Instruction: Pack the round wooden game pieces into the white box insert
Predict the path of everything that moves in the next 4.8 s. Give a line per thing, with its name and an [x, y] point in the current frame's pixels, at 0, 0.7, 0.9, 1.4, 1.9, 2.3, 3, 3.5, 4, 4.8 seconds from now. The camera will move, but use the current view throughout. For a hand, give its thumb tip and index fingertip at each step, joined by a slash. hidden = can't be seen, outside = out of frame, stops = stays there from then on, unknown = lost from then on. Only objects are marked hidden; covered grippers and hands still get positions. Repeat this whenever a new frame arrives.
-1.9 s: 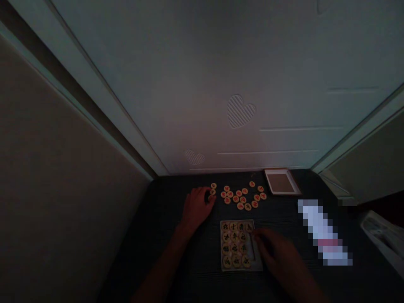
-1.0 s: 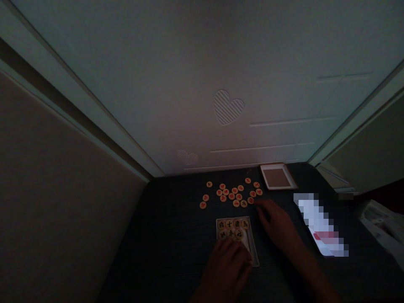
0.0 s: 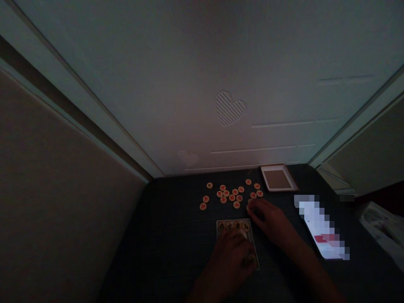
round wooden piece, black character: [249, 208] [250, 231] [251, 238] [252, 259] hidden hidden hidden hidden hidden [252, 261]
round wooden piece, black character: [210, 185] [210, 185] [210, 185] [210, 185] hidden hidden hidden hidden hidden [250, 247]
left hand: [256, 267]/[255, 256] [247, 239]/[248, 235] [237, 230]/[239, 229] [208, 198]/[205, 194] unknown
right hand: [252, 212]/[249, 211] [266, 264]/[256, 260] [261, 265]/[250, 260] [259, 269]/[247, 259] [259, 266]/[246, 256] [269, 267]/[261, 260] [256, 269]/[247, 255] [252, 250]/[243, 237] [245, 249]/[236, 236] [267, 221]/[263, 212]

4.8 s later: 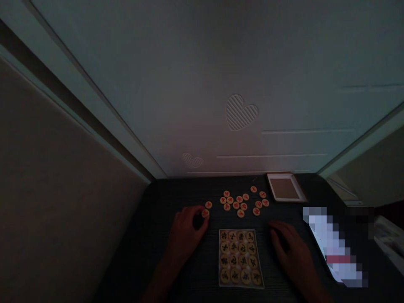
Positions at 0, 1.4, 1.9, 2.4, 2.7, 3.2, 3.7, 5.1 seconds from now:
round wooden piece, red character: [256, 211] [264, 234] [231, 237] [225, 236] stops
left hand: [206, 217]/[206, 210] [206, 258]/[211, 256] [206, 260]/[211, 259] [205, 260]/[210, 259] [218, 248]/[218, 242] [225, 234]/[227, 231] [207, 213]/[207, 206] [225, 205]/[226, 202]
right hand: [273, 235]/[269, 224] [266, 246]/[264, 235] [233, 253]/[229, 241] [240, 255]/[235, 244] [279, 267]/[277, 254] [287, 268]/[283, 257] [281, 262]/[278, 253] [287, 261]/[282, 253]

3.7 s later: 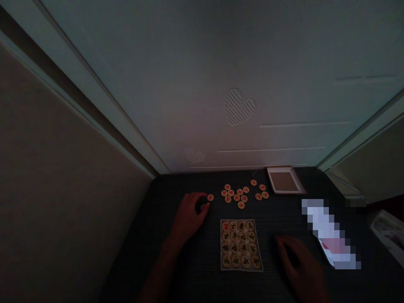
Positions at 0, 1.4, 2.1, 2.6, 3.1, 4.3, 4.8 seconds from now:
round wooden piece, red character: [253, 183] [253, 183] [253, 183] [253, 182] [234, 230] hidden hidden
round wooden piece, red character: [262, 188] [262, 188] [262, 188] [262, 188] [262, 188] [261, 187] [249, 204]
left hand: [208, 204]/[208, 197] [225, 197]/[226, 194] [222, 199]/[223, 198] [255, 185]/[254, 183] [236, 231]/[237, 228] [217, 242]/[225, 226] [221, 239]/[226, 226]
right hand: [279, 248]/[276, 240] [284, 247]/[279, 240] [284, 247]/[280, 241] [285, 244]/[280, 239] [284, 246]/[279, 240] [261, 185]/[261, 185] [238, 239]/[232, 232]

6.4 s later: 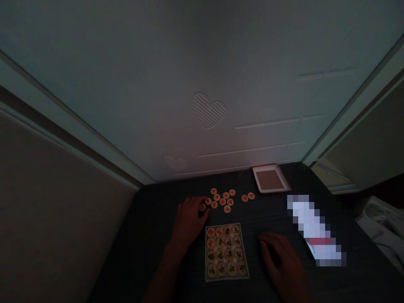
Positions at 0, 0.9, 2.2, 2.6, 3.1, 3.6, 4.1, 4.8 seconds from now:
round wooden piece, red character: [222, 202] [222, 202] [211, 257] stops
round wooden piece, red character: [225, 195] [225, 195] [225, 195] [225, 195] [225, 195] [225, 195] [224, 195] [230, 226]
left hand: [206, 210]/[208, 201] [203, 207]/[202, 198] [211, 264]/[215, 260] [202, 264]/[207, 260] [199, 264]/[205, 262] [200, 263]/[204, 260] [205, 264]/[210, 251] [205, 267]/[208, 252]
right hand: [264, 246]/[259, 238] [264, 246]/[261, 239] [265, 247]/[262, 239] [245, 268]/[239, 258] [214, 272]/[207, 260] [233, 211]/[230, 203] [223, 198]/[223, 197] [232, 238]/[227, 229]

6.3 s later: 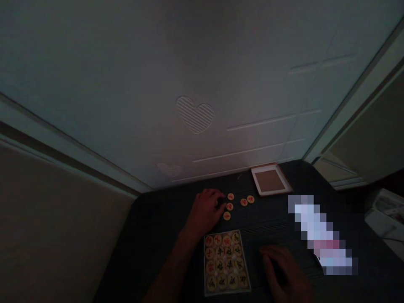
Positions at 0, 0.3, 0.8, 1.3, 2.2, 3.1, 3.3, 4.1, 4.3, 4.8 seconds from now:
round wooden piece, red character: [230, 196] [231, 197] [225, 231] [215, 283] stops
round wooden piece, red character: [227, 215] [227, 215] [227, 215] [227, 215] [229, 217] [236, 246] [238, 240] [237, 236] stops
round wooden piece, red character: [195, 221] [195, 221] [195, 221] [195, 221] [195, 221] [195, 221] [195, 221] [194, 223] [214, 250] [238, 251]
left hand: [223, 204]/[225, 198] [232, 198]/[233, 195] [221, 251]/[220, 246] [207, 302]/[219, 289] [188, 296]/[194, 289] [208, 302]/[215, 278] outside/[215, 277] [194, 228]/[193, 219] [212, 257]/[211, 252] [231, 267]/[238, 261]
right hand: [267, 262]/[260, 253] [267, 261]/[261, 252] [268, 263]/[263, 254] [263, 259]/[259, 249] [228, 226]/[223, 221] [234, 270]/[228, 259] [239, 266]/[233, 255] [264, 259]/[260, 249] [265, 257]/[261, 247] [268, 257]/[263, 249]

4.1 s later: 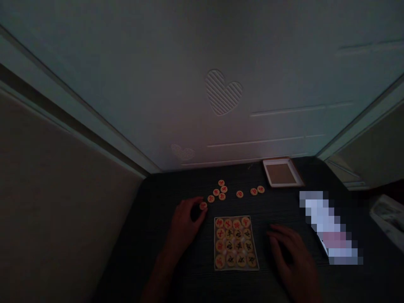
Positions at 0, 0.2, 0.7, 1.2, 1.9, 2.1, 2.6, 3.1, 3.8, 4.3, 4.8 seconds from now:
round wooden piece, red character: [203, 205] [225, 232] [247, 235] stops
round wooden piece, red character: [216, 193] [216, 193] [216, 193] [216, 193] [231, 228] [228, 236] [228, 236] [228, 235] [228, 235] [228, 235] hidden
round wooden piece, red character: [240, 194] [240, 194] [240, 194] [240, 194] [240, 194] [240, 194] [240, 194] [240, 196] [238, 237] [238, 233] [238, 233]
left hand: [204, 210]/[203, 202] [224, 236]/[223, 232] [240, 248]/[247, 244] [212, 209]/[215, 206] [226, 233]/[228, 227] [226, 245]/[232, 239] [221, 247]/[232, 237] [198, 239]/[203, 232] [197, 237]/[202, 231] [211, 204]/[213, 199] [247, 260]/[250, 257]
right hand: [273, 244]/[269, 235] [274, 242]/[270, 233] [277, 242]/[272, 235] [275, 243]/[272, 235] [276, 242]/[273, 235] [277, 242]/[273, 236] [273, 234]/[268, 227] [240, 197]/[237, 197] [243, 253]/[236, 238] [273, 252]/[266, 242] [286, 260]/[279, 252]

